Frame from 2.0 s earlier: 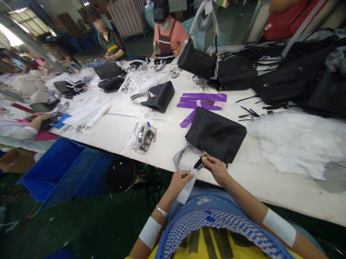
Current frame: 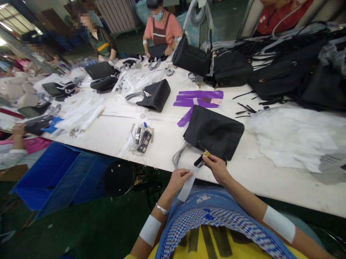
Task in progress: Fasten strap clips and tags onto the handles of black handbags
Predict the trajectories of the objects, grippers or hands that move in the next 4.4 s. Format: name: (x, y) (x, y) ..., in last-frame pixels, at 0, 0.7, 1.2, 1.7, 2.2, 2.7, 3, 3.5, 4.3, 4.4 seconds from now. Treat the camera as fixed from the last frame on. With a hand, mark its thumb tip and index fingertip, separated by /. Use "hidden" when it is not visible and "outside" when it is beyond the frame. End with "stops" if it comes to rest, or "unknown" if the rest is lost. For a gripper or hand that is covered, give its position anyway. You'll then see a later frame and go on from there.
white protective sleeve: (188, 185) (187, 185) (187, 185) (187, 183) (186, 180) (187, 179) (186, 179) (186, 177) (194, 160) (196, 158)
left hand: (193, 173)/(193, 174) (194, 172)/(193, 171) (194, 171)/(195, 172) (194, 169)/(195, 168) (194, 167)/(195, 166) (194, 167)/(195, 166) (193, 165)/(194, 164) (195, 162)/(195, 161) (198, 147)/(198, 149) (199, 143)/(199, 146)
right hand: (203, 157)/(200, 156) (200, 161)/(197, 159) (198, 157)/(195, 160) (195, 161)/(194, 164) (197, 155)/(196, 158) (196, 157)/(196, 159) (196, 159)/(196, 160) (198, 150)/(196, 152) (200, 148)/(196, 151) (196, 155)/(194, 157)

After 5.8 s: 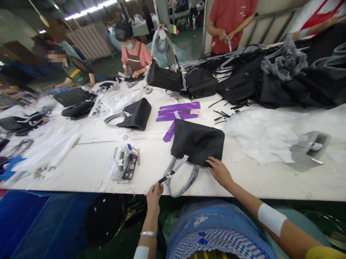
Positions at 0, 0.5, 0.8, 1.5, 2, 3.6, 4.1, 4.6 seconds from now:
black handbag: (198, 142) (198, 141) (198, 143) (219, 169) (198, 156) (206, 146) (201, 144) (196, 143)
white protective sleeve: (181, 164) (184, 163) (184, 163) (190, 152) (185, 136) hidden hidden (188, 131)
left hand: (159, 182)/(160, 184) (182, 196)/(182, 183) (178, 190)/(181, 185) (202, 83)/(200, 72) (193, 146)/(192, 137) (195, 146)/(202, 146) unknown
right hand: (209, 166)/(205, 159) (204, 158)/(196, 155) (206, 172)/(195, 164) (217, 138)/(216, 145) (215, 122)/(212, 123) unknown

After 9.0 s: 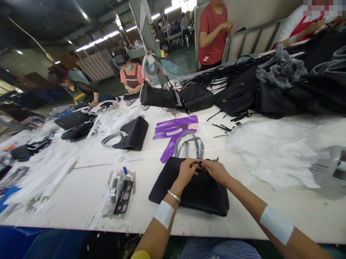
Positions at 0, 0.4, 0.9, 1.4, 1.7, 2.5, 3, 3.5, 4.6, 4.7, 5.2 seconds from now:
left hand: (198, 164)/(200, 161) (200, 165)/(202, 161) (200, 165)/(204, 162) (200, 162)/(201, 160) (200, 164)/(204, 164) (198, 161)/(198, 161) (199, 161)/(198, 161) (197, 160)/(196, 161) (200, 158)/(201, 164) (199, 160)/(201, 164) (203, 172)/(203, 171)
right hand: (204, 164)/(198, 160) (203, 163)/(204, 162) (203, 163)/(203, 164) (207, 161)/(206, 166) (204, 161)/(204, 166) (201, 160)/(200, 160) (200, 163)/(197, 156) (202, 161)/(198, 157) (194, 170)/(192, 178) (196, 170)/(196, 179) (244, 168)/(243, 166)

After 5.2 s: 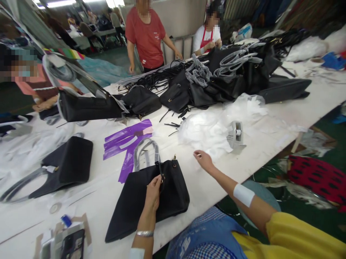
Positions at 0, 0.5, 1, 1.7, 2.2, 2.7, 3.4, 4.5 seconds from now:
black handbag: (150, 197) (150, 197) (150, 197) (150, 197) (155, 210) (154, 214) (154, 218) (155, 215)
thin black strap with metal charm: (162, 175) (164, 179) (163, 183) (164, 184) (165, 185) (169, 195) (168, 189) (169, 192)
white protective sleeve: hidden hidden hidden (191, 166) (171, 203) (163, 220) (165, 228) (166, 228)
left hand: (163, 176)/(164, 174) (167, 182)/(168, 181) (164, 187)/(165, 182) (166, 192)/(168, 187) (168, 197)/(170, 191) (161, 211)/(164, 207) (168, 219)/(165, 216) (167, 216)/(167, 208)
right hand: (193, 156)/(193, 155) (209, 152)/(209, 152) (202, 156)/(201, 155) (194, 161)/(194, 160) (172, 191)/(174, 195) (169, 200)/(168, 199) (170, 189)/(172, 191) (167, 198)/(169, 195)

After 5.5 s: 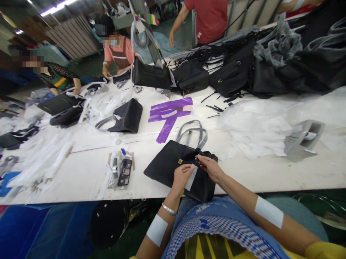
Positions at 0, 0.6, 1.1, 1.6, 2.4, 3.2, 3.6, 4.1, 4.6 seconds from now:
white protective sleeve: (191, 177) (193, 168) (193, 168) (194, 166) (196, 162) (193, 167) (194, 163) stops
left hand: (195, 167)/(194, 167) (198, 158)/(197, 159) (196, 156)/(196, 156) (196, 161)/(195, 161) (195, 164)/(199, 162) (196, 162)/(196, 163) stops
right hand: (198, 156)/(196, 157) (201, 157)/(198, 160) (196, 159)/(196, 160) (197, 159)/(196, 161) (197, 159)/(197, 161) (196, 159)/(194, 162) (239, 155)/(236, 152) (317, 145)/(312, 150) (303, 156)/(304, 159)

